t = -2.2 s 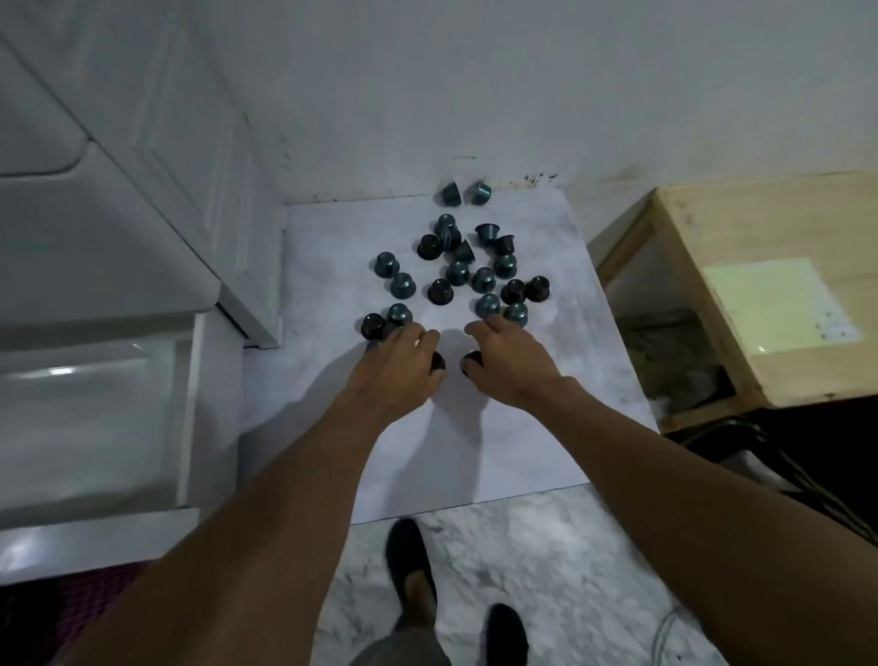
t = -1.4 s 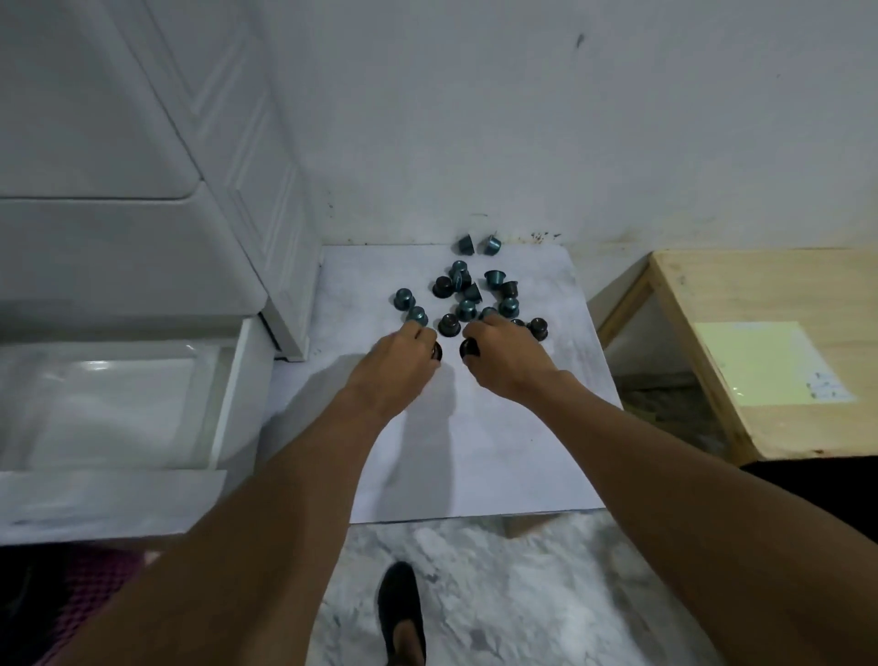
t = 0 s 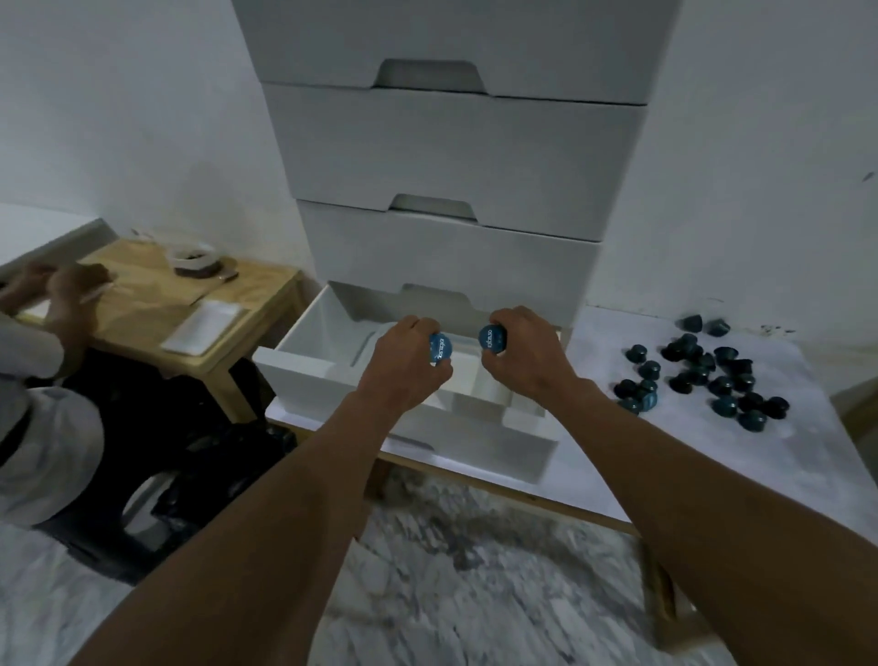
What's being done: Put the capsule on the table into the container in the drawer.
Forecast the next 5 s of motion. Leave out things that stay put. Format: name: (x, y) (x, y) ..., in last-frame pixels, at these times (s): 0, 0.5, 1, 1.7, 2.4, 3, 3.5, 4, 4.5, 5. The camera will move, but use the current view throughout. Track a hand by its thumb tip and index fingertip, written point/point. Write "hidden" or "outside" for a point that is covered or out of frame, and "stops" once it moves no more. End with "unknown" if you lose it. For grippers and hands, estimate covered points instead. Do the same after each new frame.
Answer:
teal coffee capsule: (439, 349) (408, 339) (387, 358) (378, 384) (367, 386) hidden hidden (370, 385) stops
teal coffee capsule: (492, 338) (448, 339) (417, 364) (404, 385) (387, 391) hidden hidden (389, 391) stops
left hand: (449, 359)/(437, 332) (410, 352)/(409, 336) (389, 367)/(391, 356) (376, 384)/(387, 378) (366, 381)/(375, 374) (430, 308)/(435, 297) (581, 393)/(584, 366) (641, 373)/(645, 364) (621, 403)/(618, 388) (636, 400)/(625, 391)
right hand: (489, 355)/(493, 338) (456, 355)/(452, 348) (418, 376)/(417, 359) (412, 383)/(410, 378) (396, 392)/(393, 389) (484, 331)/(497, 324) (665, 412)/(692, 386) (699, 398)/(714, 380) (655, 394)/(661, 389) (655, 395)/(666, 391)

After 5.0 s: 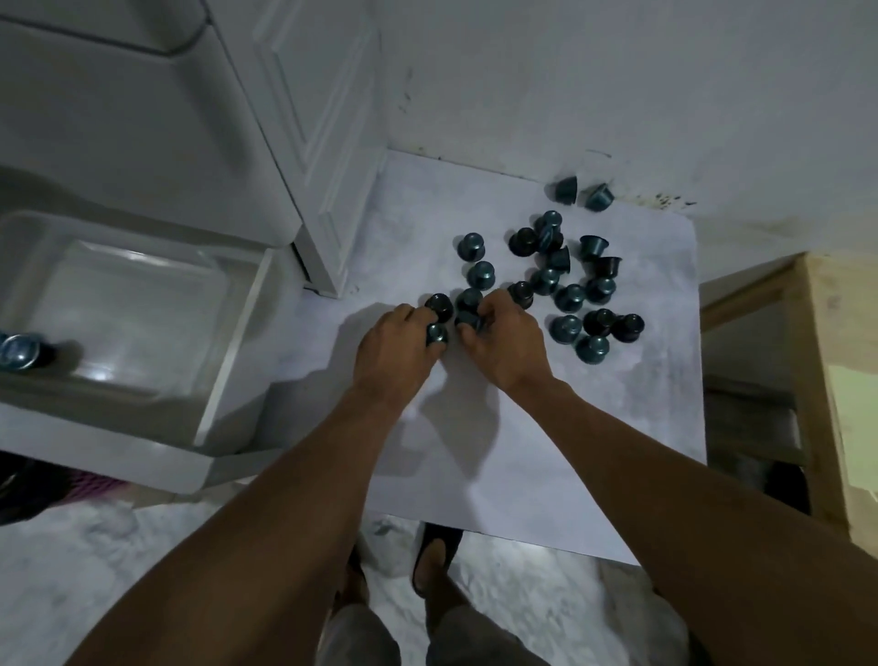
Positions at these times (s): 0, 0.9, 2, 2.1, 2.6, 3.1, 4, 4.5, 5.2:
teal coffee capsule: (436, 334) (434, 321) outside outside outside outside (57, 346) (46, 359) hidden
teal coffee capsule: (468, 323) (526, 324) (168, 373) (113, 353) outside (103, 313) (117, 352) (100, 365) hidden
left hand: (437, 336)/(429, 319) (443, 350)/(444, 301) outside outside outside outside/(9, 285) (53, 338)/(78, 330) (50, 350)/(81, 335) outside
right hand: (466, 326)/(484, 319) (514, 344)/(525, 351) (155, 436)/(147, 376) (98, 414)/(91, 364) outside (74, 338)/(89, 297) (114, 346)/(117, 340) (101, 361)/(102, 349) outside/(45, 348)

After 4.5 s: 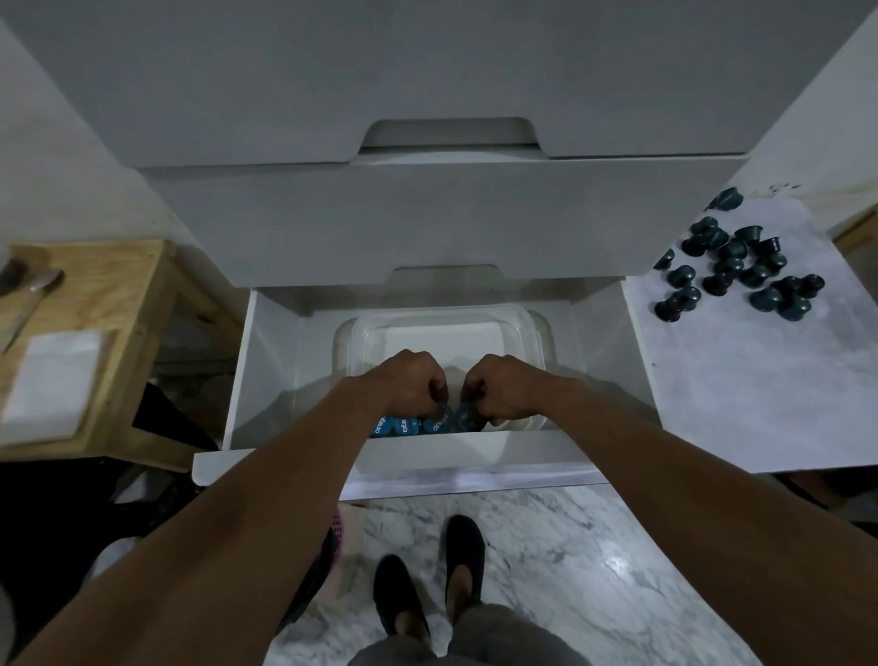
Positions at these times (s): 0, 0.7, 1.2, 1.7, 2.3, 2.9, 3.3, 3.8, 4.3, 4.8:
teal coffee capsule: (668, 310) (668, 310) (668, 310) (668, 310) (668, 310) (679, 299) (734, 289) (854, 300) (786, 333) (610, 399)
teal coffee capsule: (686, 298) (686, 298) (686, 298) (686, 298) (686, 298) (694, 292) (771, 278) outside (834, 294) (680, 369)
left hand: (437, 413)/(445, 397) (546, 369)/(544, 323) (832, 421)/(832, 375) (851, 377)/(830, 342) (702, 302)/(684, 286) (691, 291)/(680, 293) (752, 293)/(744, 264) outside/(857, 277) (813, 334)/(775, 312) (632, 404)/(591, 366)
right hand: (479, 410)/(464, 404) (644, 397)/(669, 354) outside outside (731, 295)/(717, 279) (706, 292)/(695, 281) (784, 285)/(757, 257) outside (832, 325)/(821, 280) (671, 398)/(660, 358)

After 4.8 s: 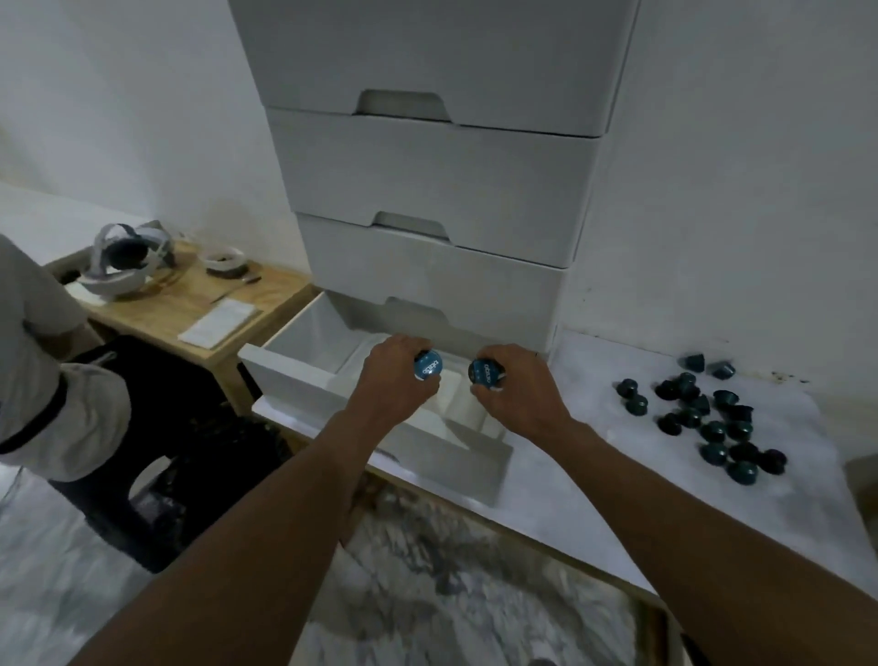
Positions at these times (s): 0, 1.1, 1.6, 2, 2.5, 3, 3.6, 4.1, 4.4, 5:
teal coffee capsule: (428, 364) (421, 381) (427, 393) (423, 402) (418, 418) stops
teal coffee capsule: (484, 372) (445, 391) (448, 396) (448, 399) (439, 421) stops
left hand: (439, 372)/(428, 345) (415, 389)/(430, 373) (422, 400)/(438, 384) (419, 390)/(430, 392) (415, 405)/(427, 407) (419, 379)/(428, 378) (403, 337)/(415, 314) (525, 403)/(540, 376) (678, 443)/(686, 416) (757, 439)/(756, 426)
right hand: (472, 387)/(476, 363) (437, 393)/(441, 386) (439, 399)/(444, 387) (444, 394)/(447, 385) (443, 411)/(438, 406) (442, 390)/(446, 388) (472, 371)/(493, 355) (607, 461)/(643, 448) (798, 520)/(842, 499) (834, 479)/(845, 462)

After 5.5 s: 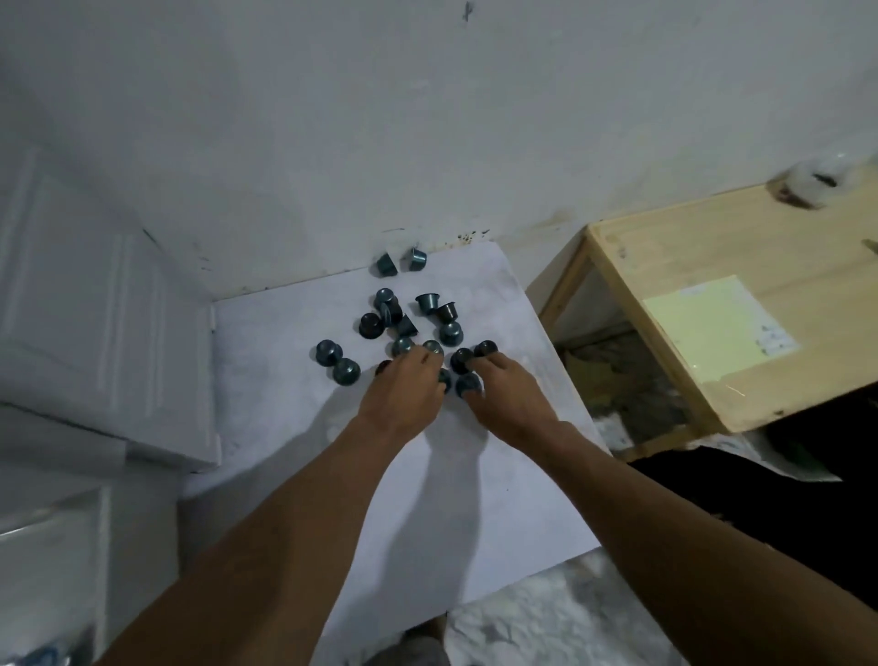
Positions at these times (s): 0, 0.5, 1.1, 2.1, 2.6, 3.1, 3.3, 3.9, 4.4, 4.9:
teal coffee capsule: (443, 379) (447, 383) (443, 379) (234, 650) outside outside outside outside outside outside
teal coffee capsule: (469, 386) (469, 385) (487, 371) (338, 586) outside outside outside outside outside outside
left hand: (438, 376)/(438, 354) (439, 374)/(442, 363) (436, 394)/(453, 361) outside outside outside outside outside outside outside
right hand: (468, 382)/(464, 364) (462, 379)/(460, 367) (489, 381)/(472, 359) (331, 658)/(316, 592) outside outside outside outside outside outside

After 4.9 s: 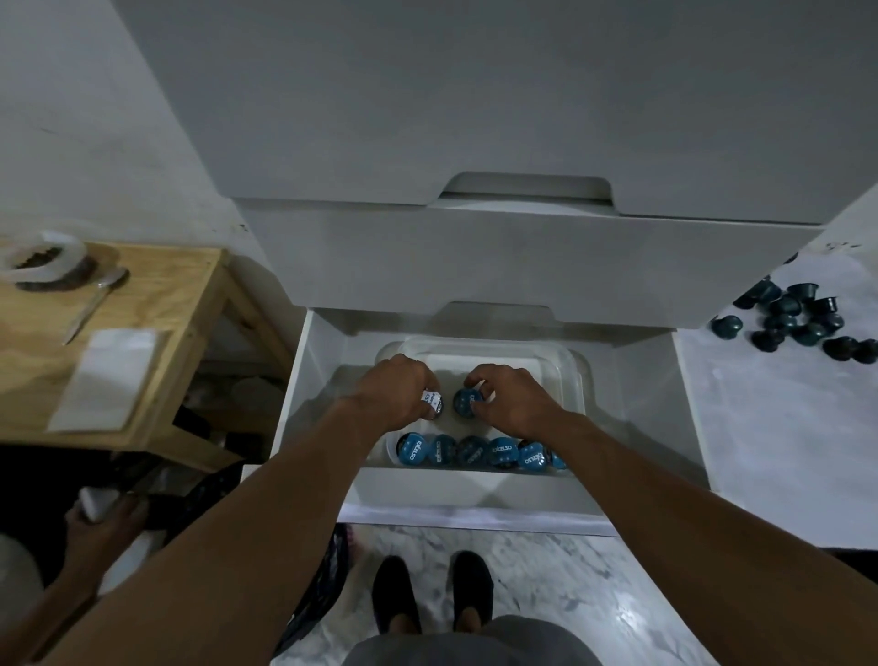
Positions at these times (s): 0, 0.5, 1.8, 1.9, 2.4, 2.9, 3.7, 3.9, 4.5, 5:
teal coffee capsule: (432, 402) (415, 410) (412, 425) (412, 425) (412, 425) (412, 425) hidden hidden hidden hidden
teal coffee capsule: (468, 402) (440, 409) (439, 427) (439, 427) (439, 427) (439, 427) hidden hidden hidden hidden
dark coffee capsule: (840, 347) (840, 347) (840, 347) (840, 347) (840, 347) (840, 347) (840, 347) (840, 347) (847, 351) (877, 337)
dark coffee capsule: (866, 352) (866, 352) (866, 352) (866, 352) (866, 352) (866, 352) (866, 352) (866, 352) (866, 351) outside
left hand: (436, 410)/(438, 392) (420, 408)/(416, 391) (432, 384)/(417, 353) (452, 385)/(437, 347) (706, 467)/(694, 420) outside outside outside (867, 337)/(859, 330) outside
right hand: (474, 403)/(467, 381) (451, 413)/(439, 393) (491, 376)/(495, 351) (523, 379)/(529, 348) outside outside outside outside (876, 347)/(865, 335) outside

